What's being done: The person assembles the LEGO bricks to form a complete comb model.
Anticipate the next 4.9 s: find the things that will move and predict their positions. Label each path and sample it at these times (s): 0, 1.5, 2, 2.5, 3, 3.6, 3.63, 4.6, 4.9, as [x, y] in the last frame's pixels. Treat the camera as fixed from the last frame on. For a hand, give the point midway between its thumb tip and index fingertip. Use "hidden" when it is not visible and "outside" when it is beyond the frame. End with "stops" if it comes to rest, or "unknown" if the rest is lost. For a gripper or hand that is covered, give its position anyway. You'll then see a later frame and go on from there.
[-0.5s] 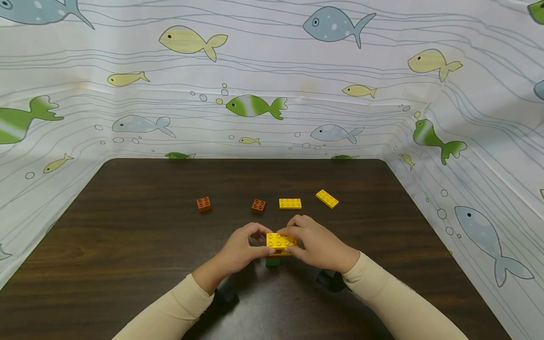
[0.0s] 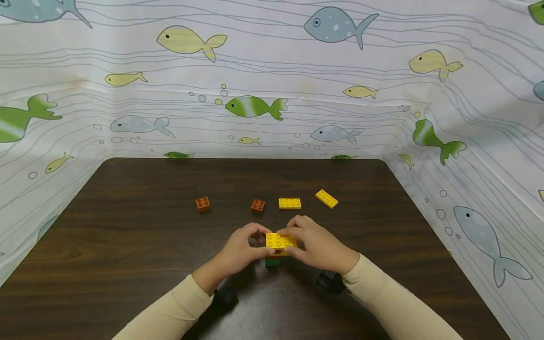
brown square LEGO brick: [203, 203] [203, 203] [203, 203] [204, 204] [206, 201] [219, 196] [220, 197] [251, 214] [261, 224]
left hand: [269, 245] [191, 195] [194, 200] [197, 204] [199, 203] [214, 199] [215, 199] [248, 217] [257, 229]

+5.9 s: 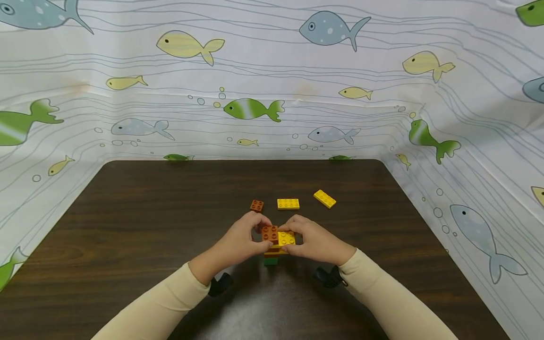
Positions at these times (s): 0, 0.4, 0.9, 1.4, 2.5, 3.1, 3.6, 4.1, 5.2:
right hand: [276, 243] [276, 243] [275, 243] [272, 238] [271, 239] [277, 219] [282, 200] [283, 197] [284, 205]

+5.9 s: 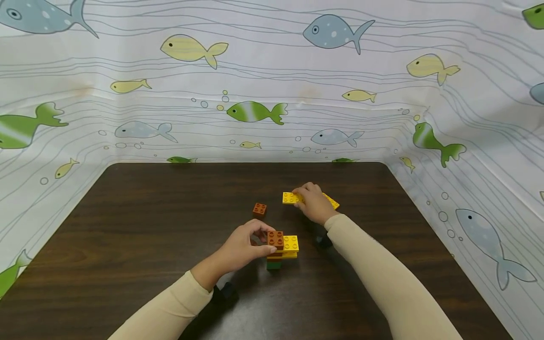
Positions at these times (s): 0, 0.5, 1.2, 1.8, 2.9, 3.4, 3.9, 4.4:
yellow flat LEGO plate: [293, 197] [292, 202] [287, 224] [283, 233] stops
right hand: [289, 200] [288, 205] [285, 227] [280, 238] stops

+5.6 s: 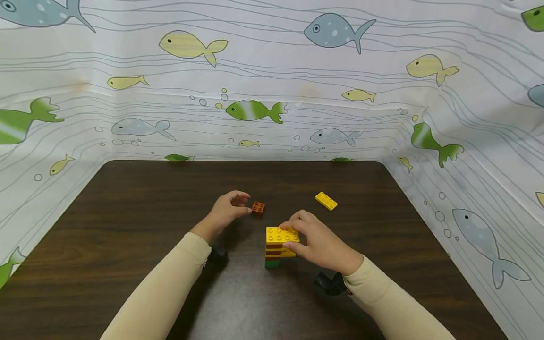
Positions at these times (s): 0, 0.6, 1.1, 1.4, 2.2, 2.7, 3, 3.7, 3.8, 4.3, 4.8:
brown square LEGO brick: [258, 208] [258, 208] [258, 208] [259, 208] [259, 207] [259, 200] [258, 195] [263, 199] [264, 202] [265, 216] [270, 226]
left hand: [245, 205] [248, 205] [252, 207] [253, 208] [253, 209] [253, 204] [253, 199] [258, 202] [259, 205] [260, 219] [265, 230]

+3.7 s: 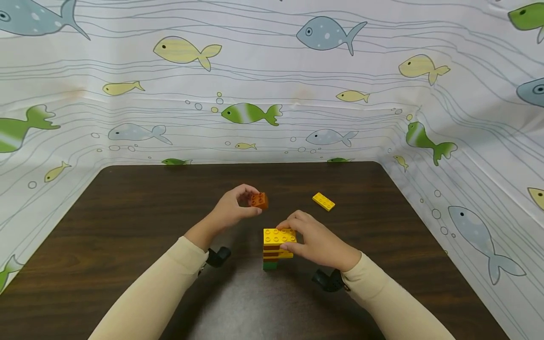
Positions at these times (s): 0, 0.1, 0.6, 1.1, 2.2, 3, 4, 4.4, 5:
brown square LEGO brick: [258, 200] [260, 203] [261, 217] [266, 227] [270, 232] stops
left hand: [254, 204] [255, 207] [256, 221] [262, 231] [266, 237] stops
right hand: [275, 241] [275, 242] [276, 242] [275, 241] [275, 240] [269, 235] [270, 238] [270, 236] [288, 201]

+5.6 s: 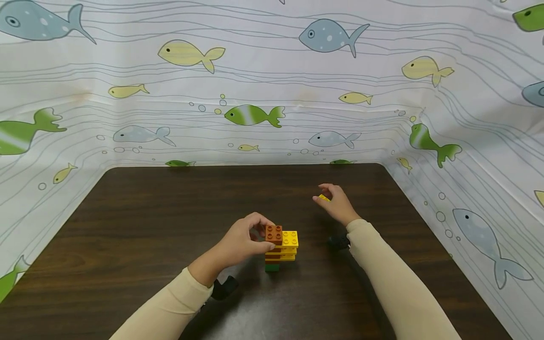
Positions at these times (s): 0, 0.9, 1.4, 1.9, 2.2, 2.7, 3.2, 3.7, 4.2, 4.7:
yellow flat LEGO plate: [325, 198] [325, 202] [325, 203] [316, 199] [311, 198] [300, 202] [292, 213] [286, 223] [282, 230] [278, 235]
right hand: [314, 193] [323, 202] [323, 204] [315, 200] [309, 199] [299, 204] [293, 217] [286, 227] [281, 232] [278, 234]

